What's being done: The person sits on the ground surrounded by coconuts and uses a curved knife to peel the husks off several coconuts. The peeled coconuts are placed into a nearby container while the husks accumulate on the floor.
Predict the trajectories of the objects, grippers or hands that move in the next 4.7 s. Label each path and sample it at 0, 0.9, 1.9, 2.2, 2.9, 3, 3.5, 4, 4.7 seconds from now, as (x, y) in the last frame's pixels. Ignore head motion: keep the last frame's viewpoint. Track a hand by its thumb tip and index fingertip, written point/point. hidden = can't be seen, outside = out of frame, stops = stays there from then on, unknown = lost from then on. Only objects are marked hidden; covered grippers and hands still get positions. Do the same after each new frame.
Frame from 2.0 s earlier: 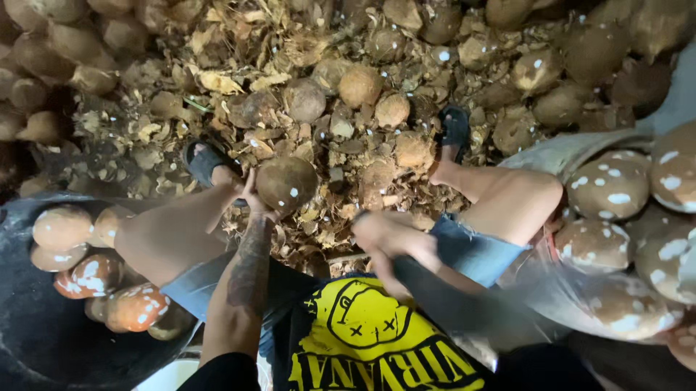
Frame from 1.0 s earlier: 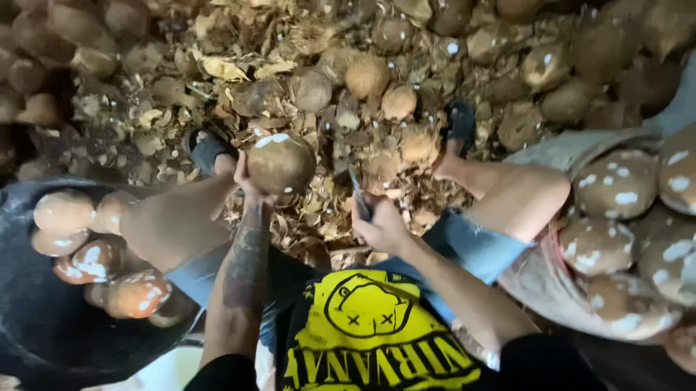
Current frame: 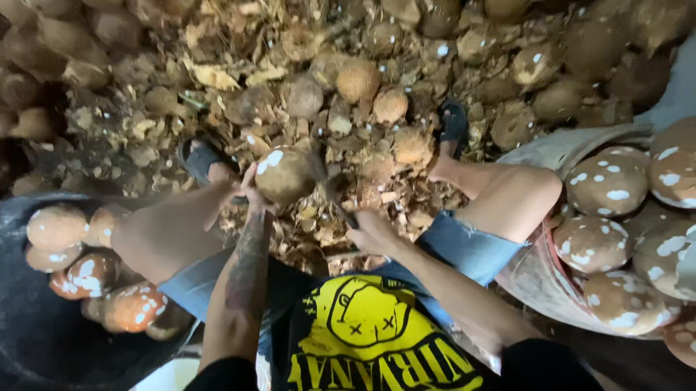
shelled coconut with white patches: (285, 175) (288, 182) (286, 165) (297, 173) (301, 184) (294, 176) (299, 178) (294, 169) (301, 174)
curved knife: (332, 193) (352, 203) (341, 173) (363, 244) (339, 190) (341, 185) (342, 181) (353, 178) (330, 210)
left hand: (258, 166)/(277, 161) (273, 170)/(297, 168) (255, 165)/(278, 161) (272, 159)/(295, 162) (283, 159)/(302, 164) (268, 158)/(294, 158) (274, 163)/(296, 166) (253, 154)/(281, 144) (277, 157)/(300, 160)
right hand: (354, 237)/(363, 261) (356, 247)/(366, 262) (348, 223)/(358, 227) (351, 242)/(351, 230) (357, 231)/(362, 230) (354, 233)/(364, 232) (355, 236)/(358, 234) (363, 225)/(370, 224) (346, 241)/(351, 227)

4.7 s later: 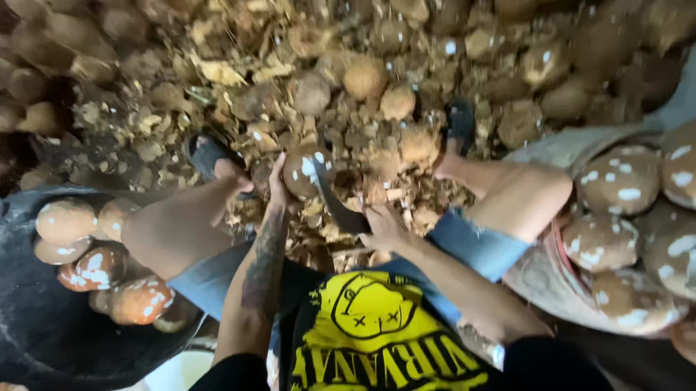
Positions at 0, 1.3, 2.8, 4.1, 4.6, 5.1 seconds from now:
shelled coconut with white patches: (308, 171) (310, 181) (305, 183) (56, 275) (89, 275) (90, 277)
curved knife: (337, 206) (323, 227) (350, 117) (349, 127) stops
left hand: (284, 153)/(307, 156) (294, 165)/(303, 173) (283, 158)/(299, 167) outside outside/(33, 291) outside/(33, 292)
right hand: (352, 238)/(357, 224) (363, 241)/(359, 225) (355, 142)/(369, 126) (28, 275)/(29, 239) (74, 272)/(64, 250) (77, 270)/(67, 254)

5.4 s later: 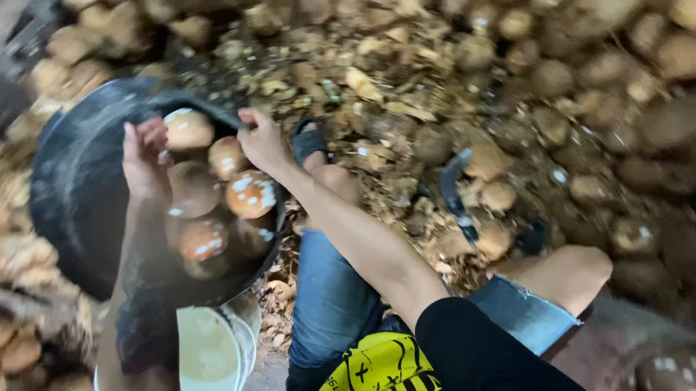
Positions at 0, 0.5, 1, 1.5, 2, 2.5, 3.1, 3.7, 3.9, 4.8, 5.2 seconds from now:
curved knife: (451, 190) (451, 190) (457, 187) (458, 188) (602, 188) (657, 213) (618, 204) (504, 192) (545, 207) (436, 224) (499, 214)
fibrous brown coconut: (438, 247) (438, 247) (438, 247) (438, 247) (438, 247) (440, 233) (444, 230) (425, 198) (441, 202) (409, 207) (403, 214)
left hand: (126, 128)/(160, 121) (419, 69)/(420, 61) (428, 134)/(431, 134) (427, 165)/(427, 166) (459, 250)/(450, 245) (479, 243)/(463, 245) (473, 246)/(453, 241) (435, 198)/(434, 203) (424, 182)/(446, 188) (417, 192)/(423, 194) (418, 192)/(425, 207)
right hand: (238, 128)/(233, 111) (513, 140)/(512, 132) (473, 236)/(474, 225) (473, 226)/(480, 223) (601, 223)/(601, 213) (662, 227)/(659, 226) (607, 224)/(617, 220) (472, 251)/(498, 240) (496, 259)/(522, 248) (445, 275)/(445, 269) (469, 240)/(484, 223)

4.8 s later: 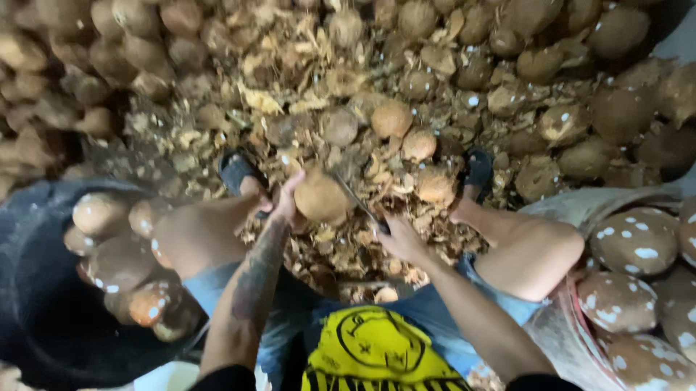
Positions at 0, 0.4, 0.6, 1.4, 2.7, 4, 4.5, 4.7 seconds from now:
curved knife: (357, 200) (390, 165) (384, 167) (381, 173) (376, 221) (379, 207) (375, 219) (358, 239)
fibrous brown coconut: (323, 195) (328, 202) (327, 213) (332, 218) (318, 200) (316, 206) stops
left hand: (302, 180)/(318, 179) (310, 179)/(332, 189) (315, 187)/(335, 198) (324, 196)/(342, 200) (303, 178)/(316, 181) (289, 196)/(313, 193) (294, 200)/(313, 198) (289, 198)/(306, 196)
right hand: (374, 242)/(375, 236) (355, 202)/(366, 181) (345, 201)/(358, 185) (345, 208)/(356, 203) (362, 225)/(362, 226) (355, 240)/(357, 240) (354, 261)/(356, 265) (347, 272)/(353, 277)

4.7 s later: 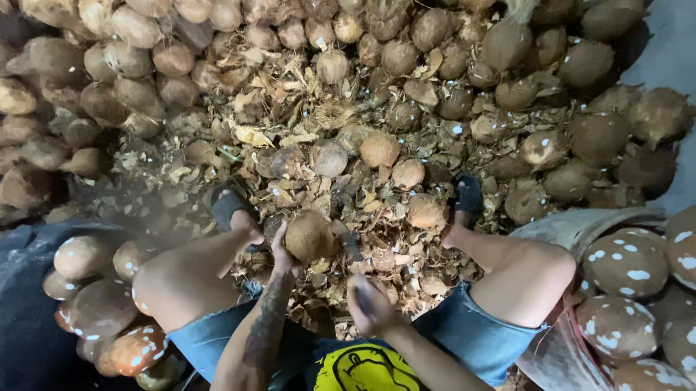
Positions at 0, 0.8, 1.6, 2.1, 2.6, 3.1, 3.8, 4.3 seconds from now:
curved knife: (356, 266) (348, 265) (344, 265) (340, 264) (346, 268) (362, 293) (349, 261) (348, 245)
fibrous brown coconut: (309, 236) (310, 234) (308, 237) (312, 234) (313, 235) (320, 227) (316, 231) (315, 229)
left hand: (285, 226)/(302, 223) (288, 224)/(305, 219) (288, 226)/(308, 221) (292, 224)/(305, 220) (293, 225)/(308, 224) (302, 222)/(311, 208) (303, 216)/(310, 215) (289, 217)/(309, 214)
right hand: (345, 300)/(351, 306) (352, 295)/(356, 307) (364, 286)/(358, 298) (356, 302)/(357, 302) (349, 308)/(354, 316) (347, 316)/(354, 317) (353, 304)/(355, 303) (337, 296)/(347, 311)

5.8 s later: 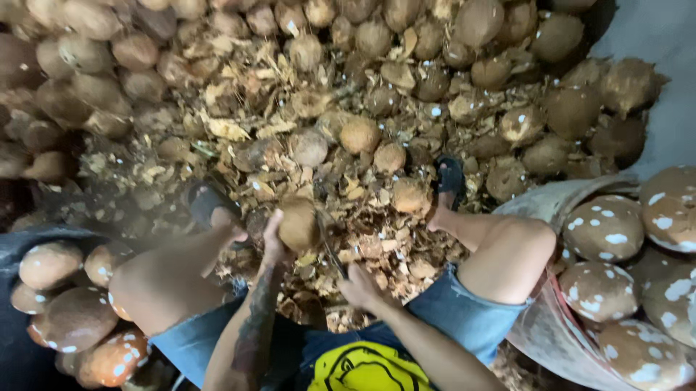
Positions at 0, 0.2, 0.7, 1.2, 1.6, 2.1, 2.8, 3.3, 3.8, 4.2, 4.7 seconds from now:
curved knife: (332, 248) (328, 248) (333, 233) (352, 246) (340, 255) (371, 226) (362, 262) (354, 244) (360, 259) (352, 234) (348, 234)
left hand: (276, 208)/(294, 204) (280, 211)/(297, 208) (271, 211)/(294, 203) (276, 208)/(291, 206) (277, 210)/(294, 209) (264, 215)/(284, 212) (261, 217)/(291, 211) (276, 222)/(301, 221) (265, 212)/(289, 211) (257, 212)/(289, 206) (267, 217)/(286, 213)
right hand: (331, 292)/(338, 287) (331, 293)/(337, 299) (324, 291)/(331, 295) (343, 275)/(344, 280) (341, 285)/(342, 282) (349, 277)/(350, 276) (348, 289)/(354, 291) (349, 294)/(350, 284) (336, 287)/(344, 288) (346, 284)/(346, 285) (342, 272)/(349, 280)

